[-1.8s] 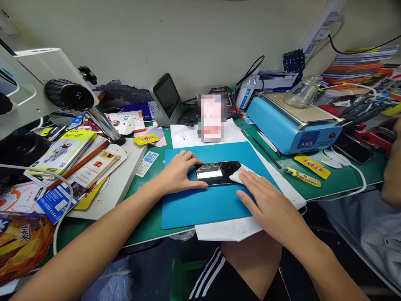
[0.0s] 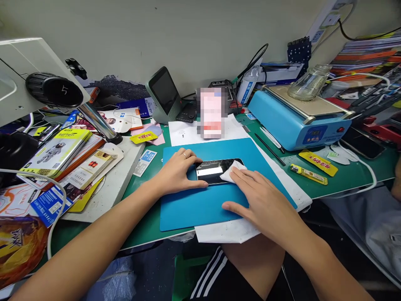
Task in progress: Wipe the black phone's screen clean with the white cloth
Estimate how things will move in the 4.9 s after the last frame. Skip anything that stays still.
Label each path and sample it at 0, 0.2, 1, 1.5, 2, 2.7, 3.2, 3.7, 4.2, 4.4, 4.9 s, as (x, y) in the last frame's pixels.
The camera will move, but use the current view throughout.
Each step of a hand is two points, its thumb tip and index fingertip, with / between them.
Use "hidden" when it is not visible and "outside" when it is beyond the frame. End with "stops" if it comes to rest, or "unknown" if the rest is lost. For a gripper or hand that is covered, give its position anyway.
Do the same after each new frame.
white cloth: (232, 171) (227, 162) (237, 176) (243, 178) (219, 163) (237, 165) (207, 167) (214, 162) (218, 172) (239, 168) (210, 162)
left hand: (208, 185)/(204, 163) (208, 185)/(205, 163) (208, 185)/(203, 163) (209, 186)/(204, 163) (209, 185)/(205, 164) (208, 191)/(205, 163) (206, 186)/(204, 153) (208, 188)/(208, 152) (207, 193)/(208, 155) (207, 191)/(207, 158) (206, 185)/(203, 155)
right hand: (223, 203)/(226, 171) (219, 195)/(218, 164) (225, 209)/(228, 176) (228, 210)/(232, 175) (200, 196)/(208, 162) (225, 191)/(231, 161) (194, 202)/(197, 168) (202, 190)/(205, 161) (216, 198)/(210, 175) (234, 187)/(232, 164) (193, 190)/(201, 161)

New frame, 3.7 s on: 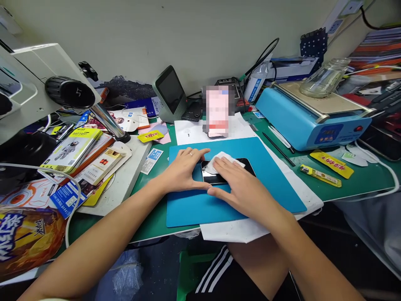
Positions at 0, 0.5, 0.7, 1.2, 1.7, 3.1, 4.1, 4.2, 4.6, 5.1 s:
white cloth: (220, 161) (225, 173) (246, 169) (215, 162) (240, 161) (249, 167) (249, 167) (248, 166) (252, 165) (250, 163)
left hand: (213, 188)/(214, 152) (212, 192)/(214, 155) (213, 190)/(213, 157) (212, 185)/(209, 155) (213, 188)/(209, 162) (215, 188)/(210, 163) (214, 184)/(209, 161) (213, 183)/(209, 161) (216, 184)/(210, 161) (221, 183)/(210, 162)
right hand: (208, 190)/(211, 161) (222, 198)/(216, 174) (240, 187)/(239, 163) (199, 189)/(207, 160) (229, 180)/(234, 156) (234, 184)/(242, 164) (235, 187)/(240, 164) (233, 188)/(240, 163) (234, 188)/(241, 162) (235, 182)/(241, 161)

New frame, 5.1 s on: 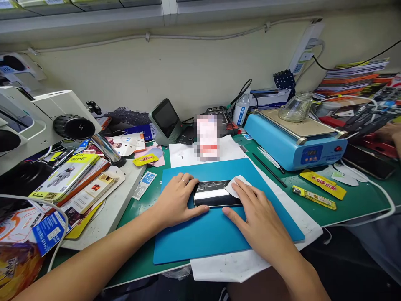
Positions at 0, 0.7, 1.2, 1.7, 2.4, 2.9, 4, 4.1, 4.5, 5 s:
white cloth: (236, 186) (236, 188) (236, 188) (210, 189) (243, 190) (206, 180) (252, 174) stops
left hand: (210, 208)/(200, 185) (209, 207)/(200, 184) (209, 206)/(195, 186) stops
right hand: (224, 206)/(231, 183) (225, 203)/(232, 184) (223, 204)/(230, 184) (191, 225)/(193, 193) (230, 212)/(230, 187) (191, 208)/(191, 182) (210, 192)/(211, 176) (195, 196)/(197, 184) (186, 200)/(192, 186) (183, 203)/(191, 187)

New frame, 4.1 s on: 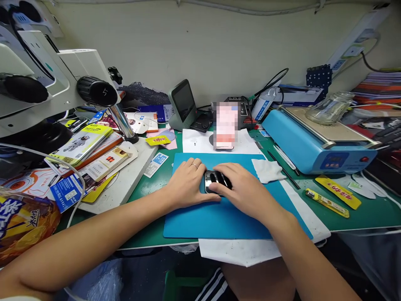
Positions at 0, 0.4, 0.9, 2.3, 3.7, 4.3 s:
left hand: (222, 200)/(206, 175) (219, 192)/(206, 174) stops
right hand: (211, 183)/(211, 173) (200, 186)/(206, 173) (198, 188)/(205, 174) (199, 186)/(205, 174) (199, 188)/(207, 174) (200, 190)/(209, 176)

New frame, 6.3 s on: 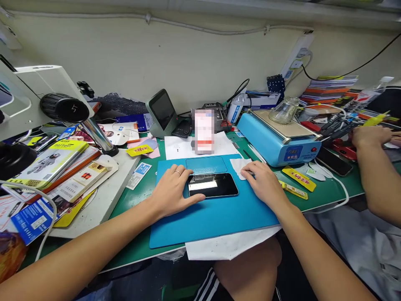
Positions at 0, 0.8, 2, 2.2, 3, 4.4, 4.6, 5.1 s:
white cloth: (241, 168) (227, 187) (235, 180) (240, 190) (232, 192) (227, 182) (222, 184) (226, 183)
left hand: (205, 195)/(194, 175) (201, 198)/(195, 178) (194, 197)/(194, 178) (194, 198)/(195, 178) (193, 198)/(196, 180) (203, 198)/(197, 179) stops
right hand: (243, 170)/(241, 174) (201, 221)/(206, 184) (221, 205)/(228, 176) (223, 220)/(229, 184) (210, 224)/(214, 188) (206, 204)/(213, 177) (200, 214)/(208, 183) (210, 202)/(210, 179)

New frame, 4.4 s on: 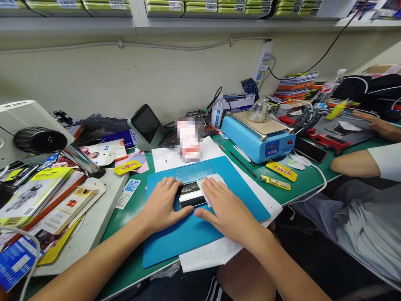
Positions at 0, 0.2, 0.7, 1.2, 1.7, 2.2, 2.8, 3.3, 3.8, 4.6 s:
white cloth: (211, 186) (206, 188) (209, 187) (224, 200) (221, 187) (226, 195) (201, 190) (222, 186) (223, 161) hidden
left hand: (191, 205)/(185, 187) (191, 205)/(185, 187) (192, 205)/(185, 188) (192, 205)/(185, 187) (192, 205)/(185, 187) (192, 205)/(184, 187) (192, 205)/(185, 189) (191, 205)/(184, 186) (191, 204)/(185, 186) (189, 197)/(174, 166)
right hand: (193, 211)/(200, 182) (188, 222)/(196, 189) (196, 208)/(196, 185) (215, 226)/(215, 196) (210, 202)/(213, 180) (212, 212)/(216, 187) (185, 217)/(188, 187) (227, 191)/(215, 186) (215, 168)/(213, 158) (206, 169)/(204, 160)

